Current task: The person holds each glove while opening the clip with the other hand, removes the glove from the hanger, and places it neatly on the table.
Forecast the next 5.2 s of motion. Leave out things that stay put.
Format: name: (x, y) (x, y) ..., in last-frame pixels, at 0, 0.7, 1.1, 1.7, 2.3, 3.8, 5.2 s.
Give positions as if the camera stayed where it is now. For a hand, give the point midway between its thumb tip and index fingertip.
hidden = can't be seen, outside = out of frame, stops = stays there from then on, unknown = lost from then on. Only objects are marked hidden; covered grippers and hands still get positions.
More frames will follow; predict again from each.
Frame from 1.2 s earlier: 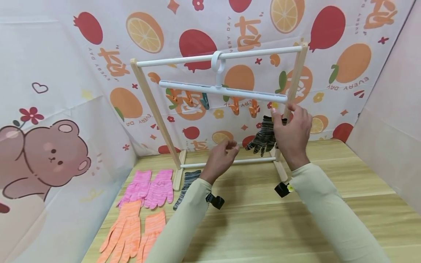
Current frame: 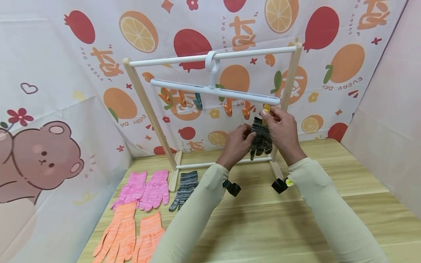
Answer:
black and grey striped glove: (261, 137) (258, 140) (255, 143) (247, 147) (241, 149) (236, 155) (233, 158)
left hand: (245, 131) (241, 134) (238, 137) (233, 140) (228, 143) (222, 148) (219, 151)

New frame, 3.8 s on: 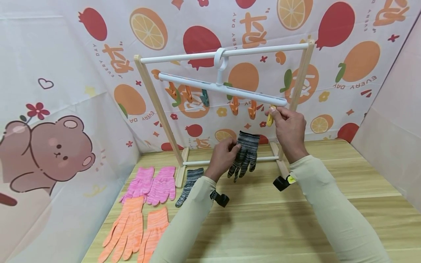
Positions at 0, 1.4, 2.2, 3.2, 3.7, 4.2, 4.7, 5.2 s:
black and grey striped glove: (247, 153) (244, 154) (241, 156) (238, 157) (237, 158) (235, 160) (235, 162) (233, 165)
left hand: (229, 146) (226, 149) (224, 151) (221, 152) (220, 153) (219, 155) (218, 156) (216, 159)

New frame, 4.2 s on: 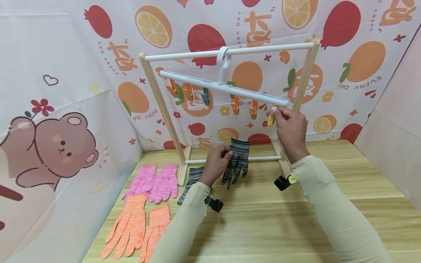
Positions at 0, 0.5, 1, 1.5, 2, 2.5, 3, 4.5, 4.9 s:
black and grey striped glove: (238, 159) (237, 161) (236, 164) (234, 166) (231, 170) (229, 172) (229, 175) (227, 182) (228, 183)
left hand: (222, 154) (221, 155) (219, 158) (218, 159) (215, 162) (214, 163) (214, 166) (209, 174) (210, 174)

